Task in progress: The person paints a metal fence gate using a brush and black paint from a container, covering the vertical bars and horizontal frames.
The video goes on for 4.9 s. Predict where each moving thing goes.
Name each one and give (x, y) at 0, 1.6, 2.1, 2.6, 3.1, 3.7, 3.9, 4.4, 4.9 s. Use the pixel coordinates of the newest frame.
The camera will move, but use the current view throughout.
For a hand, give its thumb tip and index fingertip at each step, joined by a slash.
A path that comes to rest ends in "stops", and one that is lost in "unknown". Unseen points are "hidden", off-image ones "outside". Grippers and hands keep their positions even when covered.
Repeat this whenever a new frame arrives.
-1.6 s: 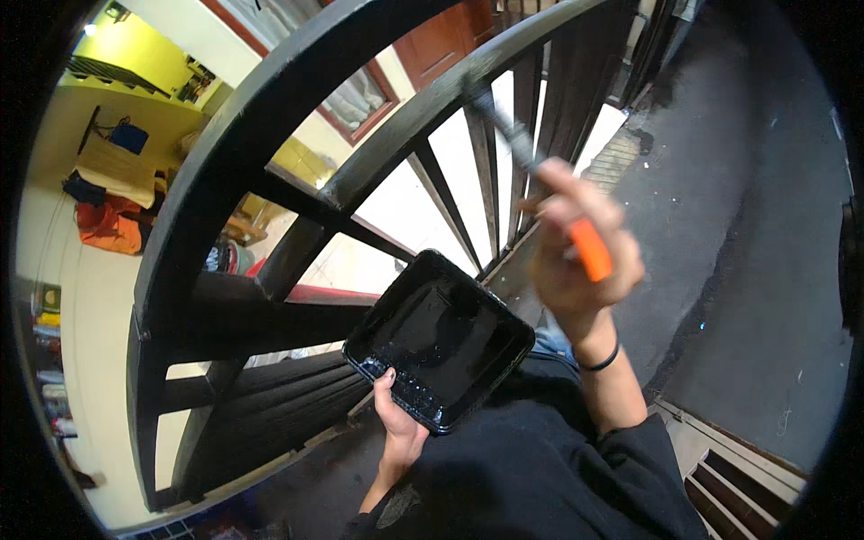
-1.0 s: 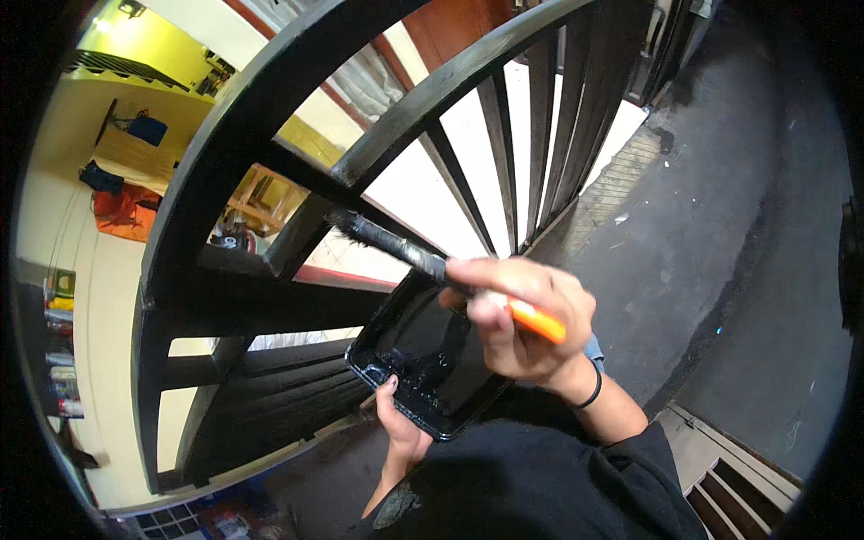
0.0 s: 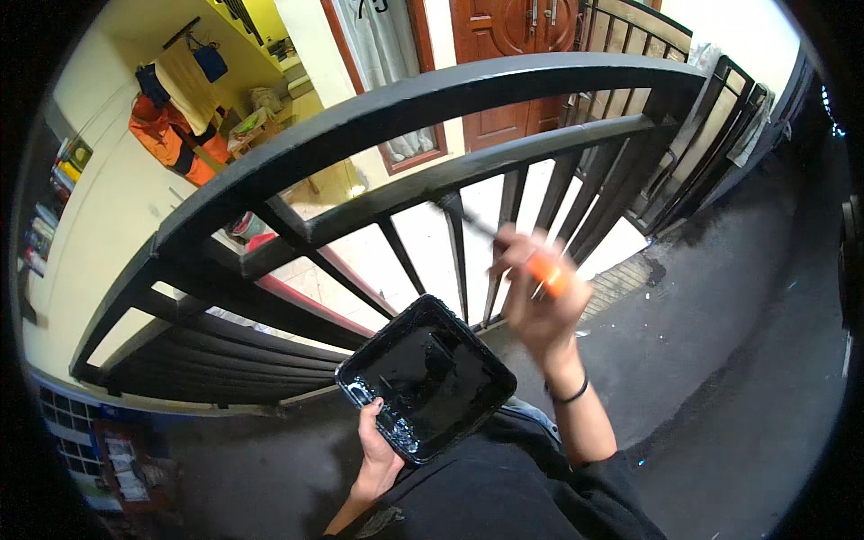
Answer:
paintbrush with orange-tipped handle: (499, 240) (562, 228) (603, 265) (522, 422) (586, 421) (612, 431) (602, 433) stops
black square paint container: (427, 379) (384, 420) (381, 411) (458, 401) (521, 407) (548, 429) (543, 431) (542, 434) (535, 429)
left hand: (377, 399)/(393, 378) (344, 448)/(357, 427) (338, 428)/(352, 417) (416, 404)/(435, 395) (481, 413)/(490, 400) (510, 442)/(519, 431) (505, 444)/(516, 430) (495, 447)/(510, 433) (486, 446)/(502, 432)
right hand: (501, 260)/(505, 248) (584, 247)/(579, 221) (623, 298)/(619, 271) (548, 422)/(542, 418) (611, 408)/(603, 415) (633, 411)/(631, 418) (629, 415)/(627, 421) (621, 421)/(622, 425) (619, 419)/(621, 422)

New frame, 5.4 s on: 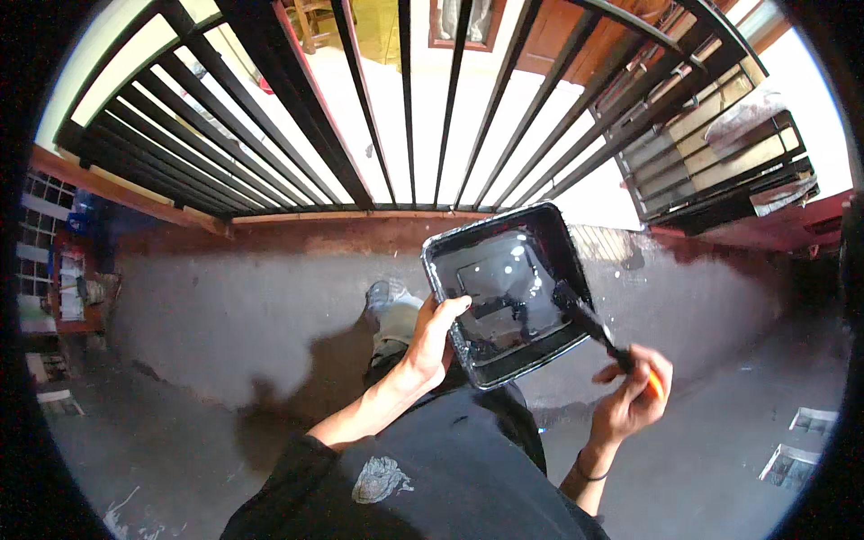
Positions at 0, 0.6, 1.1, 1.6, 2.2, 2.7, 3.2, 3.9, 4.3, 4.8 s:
paintbrush with orange-tipped handle: (607, 343) (550, 343) (530, 325) (514, 299) (517, 304) (531, 289) (568, 227) (608, 215) (617, 194) (622, 199)
black square paint container: (509, 294) (486, 269) (467, 259) (453, 249) (452, 249) (455, 242) (415, 261) (407, 267) stops
left hand: (462, 300)/(469, 291) (432, 276)/(447, 267) (415, 258)/(428, 250) (404, 254)/(418, 244) (405, 253)/(419, 240) (409, 248)/(422, 236) (369, 270)/(383, 249) (361, 280)/(373, 261) (361, 274)/(372, 257) (366, 274)/(374, 256)
right hand: (641, 365)/(631, 352) (567, 370)/(564, 354) (553, 348)/(543, 336) (548, 313)/(527, 302) (548, 318)/(529, 308) (564, 304)/(544, 293) (588, 252)/(577, 236) (608, 232)/(613, 222) (602, 207)/(618, 201) (605, 205)/(620, 199)

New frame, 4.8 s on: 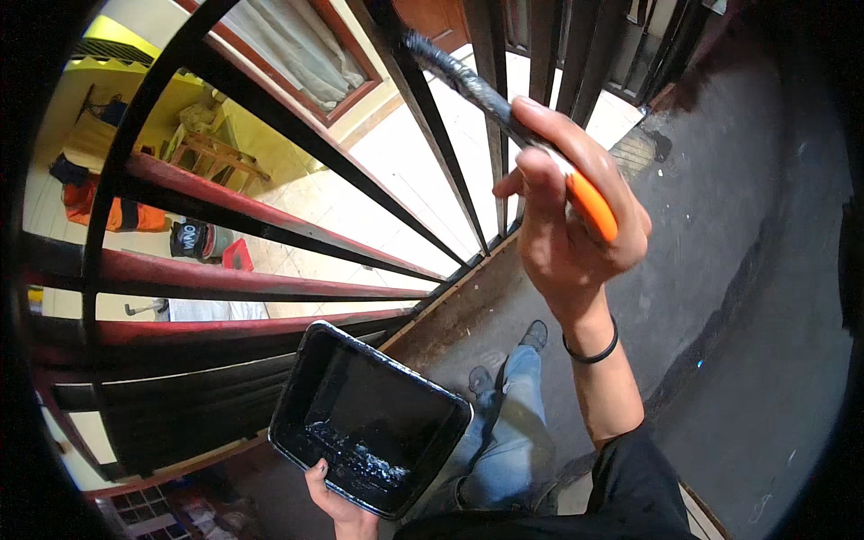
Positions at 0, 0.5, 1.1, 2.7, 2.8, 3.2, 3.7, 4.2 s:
paintbrush with orange-tipped handle: (513, 124) (482, 196) (485, 220) (516, 150) (515, 115) (519, 178) (497, 218) (489, 239)
black square paint container: (371, 420) (371, 424) (354, 427) (377, 409) (378, 408) (379, 406) (372, 416) (364, 414)
left hand: (317, 461)/(331, 428) (314, 459)/(327, 430) (300, 445)/(311, 428) (328, 451)/(342, 422) (330, 451)/(343, 421) (329, 450)/(337, 418) (322, 452)/(328, 425) (315, 441)/(324, 414)
right hand: (496, 169)/(509, 131) (483, 217)/(488, 194) (485, 229)/(490, 214) (511, 203)/(528, 169) (499, 156)/(523, 111) (518, 216)/(532, 171) (503, 239)/(508, 219) (491, 256)/(497, 243)

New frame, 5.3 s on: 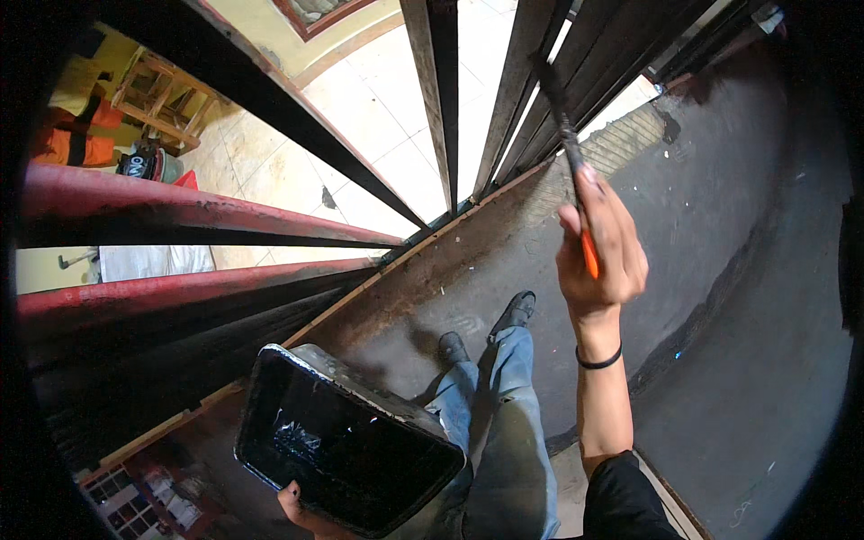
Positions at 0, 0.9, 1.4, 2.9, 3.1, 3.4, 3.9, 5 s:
paintbrush with orange-tipped handle: (574, 157) (517, 199) (500, 206) (539, 188) (526, 207) (510, 183) (531, 170) hidden
black square paint container: (350, 443) (344, 438) (339, 449) (344, 443) (364, 433) (368, 433) (389, 436) (614, 447)
left hand: (275, 485)/(305, 463) (272, 477)/(281, 444) (272, 487)/(275, 455) (272, 475)/(271, 445) (292, 462)/(313, 431) (331, 472)/(298, 440) (293, 480)/(312, 411) unknown
right hand: (545, 200)/(567, 178) (511, 227)/(520, 207) (495, 232)/(504, 210) (576, 204)/(553, 195) (543, 200)/(530, 201) (540, 182)/(520, 185) (574, 175)/(539, 178) unknown

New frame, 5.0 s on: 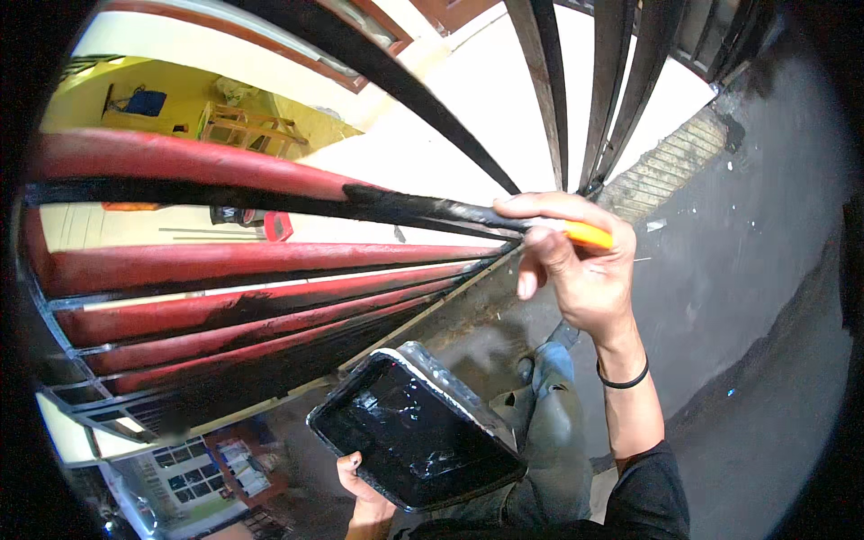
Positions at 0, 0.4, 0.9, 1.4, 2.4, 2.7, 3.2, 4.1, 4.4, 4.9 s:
paintbrush with orange-tipped handle: (483, 216) (511, 157) (602, 230) (445, 537) (439, 500) (459, 432) (304, 316) (319, 336) (259, 329) (386, 291)
black square paint container: (416, 427) (416, 441) (416, 431) (435, 439) (393, 438) (392, 426) (359, 434) (361, 436) (369, 434) (383, 438)
left hand: (353, 455)/(367, 414) (353, 474)/(370, 430) (362, 472)/(378, 431) (404, 463)/(425, 439) (371, 458)/(382, 437) (366, 454)/(376, 431) (324, 463)/(341, 437) (322, 456)/(340, 432) (330, 454)/(350, 433) (342, 457)/(360, 439)
right hand: (522, 234)/(503, 215) (548, 162)/(526, 151) (646, 226)/(627, 218) outside outside/(472, 511) (528, 470)/(489, 426) (325, 350)/(313, 335) (327, 355)/(327, 343) (290, 361)/(268, 349) (399, 320)/(385, 309)

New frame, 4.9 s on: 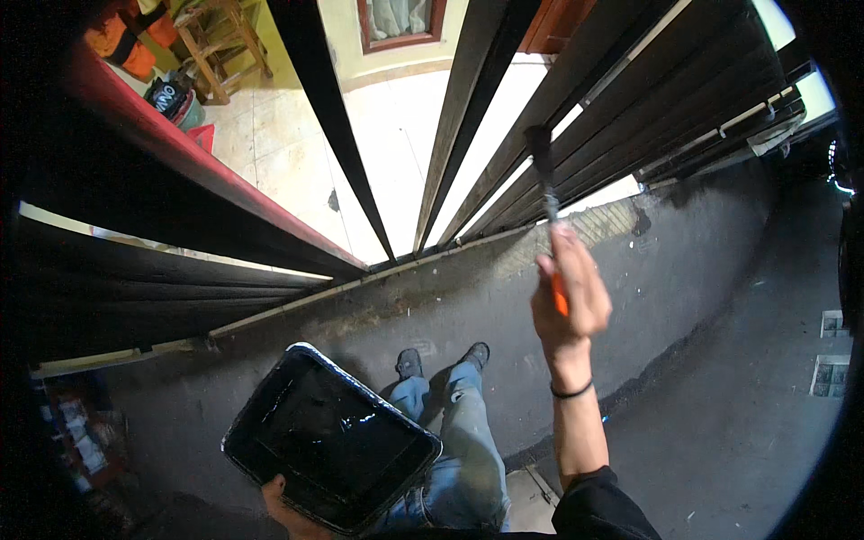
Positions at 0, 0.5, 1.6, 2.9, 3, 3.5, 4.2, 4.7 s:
paintbrush with orange-tipped handle: (552, 213) (602, 214) (472, 263) (516, 242) (534, 233) (523, 188) (595, 329) (443, 166)
black square paint container: (331, 440) (328, 446) (333, 437) (347, 420) (350, 424) (372, 429) (385, 441) (344, 488)
left hand: (270, 471)/(286, 441) (271, 474)/(277, 451) (284, 466)/(263, 450) (298, 451)/(298, 421) (301, 455)/(302, 423) (324, 470)/(316, 434) (338, 493)/(349, 460) outside/(314, 497)
right hand: (530, 255)/(551, 232) (577, 266)/(582, 234) (470, 274)/(475, 265) (526, 254)/(518, 241) (546, 248)/(541, 231) (526, 210)/(525, 186) (614, 327)/(601, 319) (488, 177)/(461, 165)

